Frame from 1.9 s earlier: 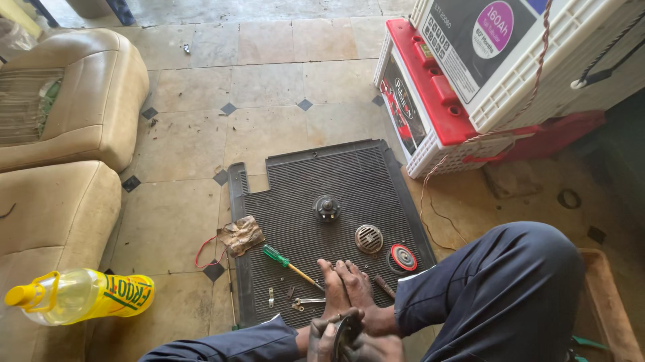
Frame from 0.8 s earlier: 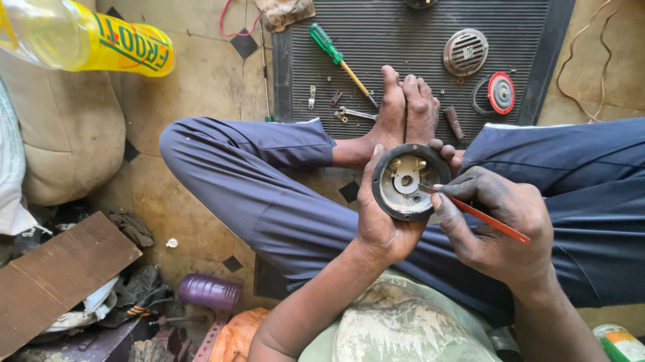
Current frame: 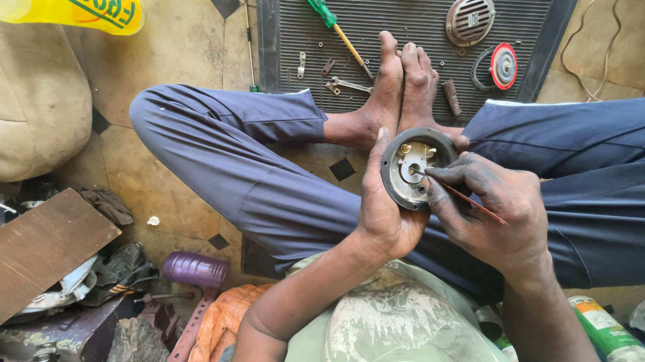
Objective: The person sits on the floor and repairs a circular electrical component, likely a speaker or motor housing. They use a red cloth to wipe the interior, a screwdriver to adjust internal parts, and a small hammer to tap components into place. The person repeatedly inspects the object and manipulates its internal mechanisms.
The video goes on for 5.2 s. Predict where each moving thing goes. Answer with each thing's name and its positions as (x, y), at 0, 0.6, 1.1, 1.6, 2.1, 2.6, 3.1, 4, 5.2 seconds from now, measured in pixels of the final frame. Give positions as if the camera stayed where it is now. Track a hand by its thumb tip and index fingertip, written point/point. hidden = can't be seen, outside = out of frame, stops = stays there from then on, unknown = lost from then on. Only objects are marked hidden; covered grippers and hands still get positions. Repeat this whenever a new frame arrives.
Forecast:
round black metal horn housing: (419, 169) (424, 178) (423, 179) (416, 177) (414, 189) (418, 190) (425, 196) (429, 213) (427, 211)
red hacksaw blade piece: (466, 199) (438, 224) (451, 219) (421, 189) (419, 196) (419, 194) (422, 198) (427, 216) (428, 227)
left hand: (381, 129)/(434, 99) (400, 144)/(439, 157) (404, 141)/(443, 154) (397, 143)/(441, 153) (401, 152)/(426, 160) (413, 156)/(432, 173) (425, 163)/(441, 177) (431, 183)/(449, 201) (432, 179)/(452, 198)
right hand: (425, 186)/(436, 173) (419, 203)/(427, 189) (434, 198)/(418, 181) (430, 205)/(429, 195) (458, 229)/(434, 206) (460, 230)/(439, 210) (452, 229)/(435, 209) (468, 247)/(442, 229) (465, 261)/(441, 243)

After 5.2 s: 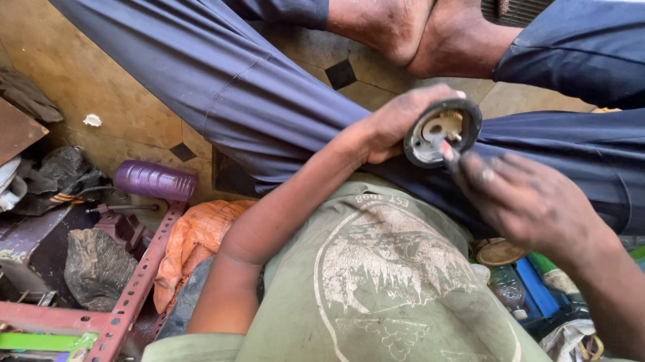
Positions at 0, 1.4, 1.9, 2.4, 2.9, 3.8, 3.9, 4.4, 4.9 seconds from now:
round black metal horn housing: (442, 133) (531, 269) (466, 65) (55, 28) outside outside outside outside hidden
red hacksaw blade piece: (446, 150) outside outside outside stops
left hand: (458, 91)/(476, 118) (488, 257)/(526, 195) (370, 14)/(459, 6) outside outside outside outside unknown
right hand: (481, 191)/(459, 170) outside/(605, 161) outside outside outside outside outside outside outside

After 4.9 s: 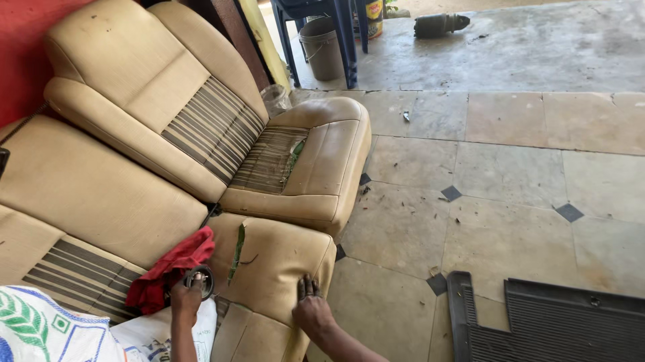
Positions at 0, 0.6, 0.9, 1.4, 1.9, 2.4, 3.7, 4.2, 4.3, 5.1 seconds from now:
round black metal horn housing: (199, 282) outside outside outside hidden outside outside outside outside outside
red cloth: (171, 268) outside outside hidden hidden hidden hidden hidden hidden hidden
left hand: (201, 265)/(200, 266) (213, 265)/(216, 231) outside outside unknown
right hand: (299, 300)/(302, 275) outside/(396, 356) outside outside unknown

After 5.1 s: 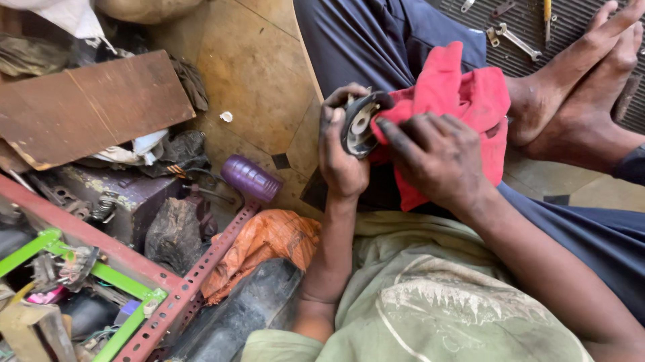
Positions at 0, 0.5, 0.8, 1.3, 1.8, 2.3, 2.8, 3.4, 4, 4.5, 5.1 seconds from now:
round black metal horn housing: (364, 124) (235, 100) (263, 86) (206, 125) (363, 147) (398, 158) (393, 154) (399, 135) (383, 108) (400, 108) (409, 116)
red cloth: (453, 106) (426, 133) (418, 132) (413, 131) (428, 126) (454, 111) (444, 146) (485, 92) (465, 95) (471, 96) (465, 97)
green-handled screwdriver: (547, 10) (547, 10) (547, 10) (547, 10) (547, 10) (547, 10) (547, 10) (547, 10) (547, 10) (588, 63) (642, 133)
left hand: (333, 110)/(354, 90) (250, 105)/(229, 97) (280, 81)/(261, 73) (188, 141)/(184, 114) (315, 136)/(344, 110) (355, 142)/(390, 125) (347, 136)/(380, 125) (357, 112)/(389, 91) (384, 121)/(380, 77) (406, 143)/(405, 82) (423, 134)/(403, 87)
right hand: (396, 146)/(382, 123) (453, 109)/(452, 93) (443, 112)/(442, 103) (453, 101)/(450, 91) (455, 147)/(459, 131) (428, 181)/(430, 161) (429, 178)/(412, 178) (520, 159)/(534, 144) (401, 164)/(392, 103) outside (574, 86)/(598, 73)

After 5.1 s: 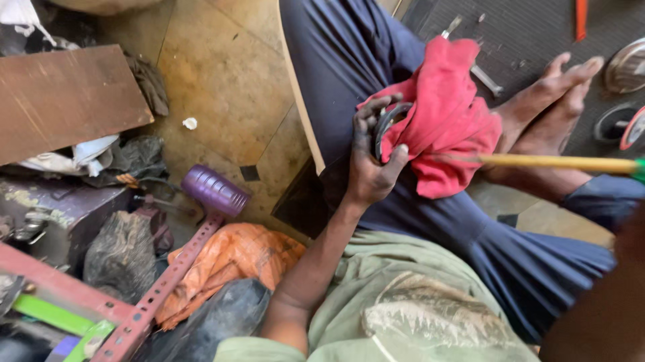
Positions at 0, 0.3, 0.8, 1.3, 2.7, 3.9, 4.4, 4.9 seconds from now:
round black metal horn housing: (390, 132) (395, 134) (391, 135) (394, 136) (395, 137) (413, 110) (424, 89) (421, 77)
red cloth: (443, 119) (449, 119) (449, 122) (453, 120) (463, 116) outside stops
green-handled screwdriver: (595, 164) (507, 162) (492, 180) (497, 187) (506, 193) (631, 92) (585, 118) (499, 153)
left hand: (402, 150)/(385, 103) (408, 151)/(391, 108) (402, 151)/(390, 109) (407, 149)/(405, 119) (354, 119)/(384, 109) (360, 92)/(415, 62) (396, 58)/(431, 48) (395, 46)/(430, 44)
right hand: (536, 117)/(555, 107) (535, 172)/(562, 163) (503, 192)/(541, 185) (524, 218)/(516, 188) (460, 205)/(500, 186) (584, 117)/(586, 117) (527, 143)/(554, 121) (475, 174)/(486, 155)

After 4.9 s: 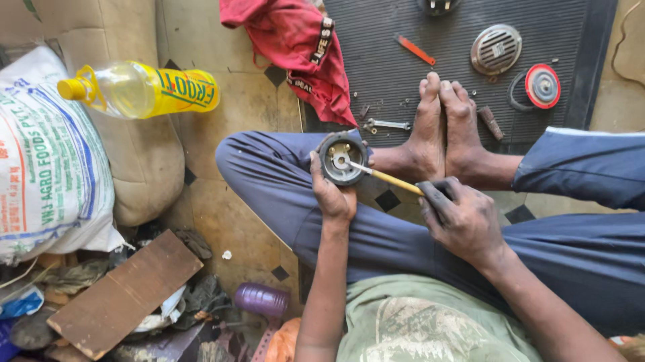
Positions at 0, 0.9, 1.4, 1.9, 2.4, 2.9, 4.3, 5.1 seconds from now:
round black metal horn housing: (343, 159) (345, 154) (361, 160) (347, 197) (367, 198) (437, 186) (419, 170) (384, 191)
green-handled screwdriver: (415, 189) (405, 100) (382, 106) stops
left hand: (310, 156)/(335, 136) (316, 151)/(339, 132) (328, 156)/(352, 137) (307, 190)/(331, 165) (324, 201)/(352, 168) (394, 173)/(430, 157) (391, 167)/(414, 139) (354, 144)/(372, 180)
right hand: (422, 204)/(419, 187) (407, 98)/(425, 77) (470, 60)/(470, 67) unknown

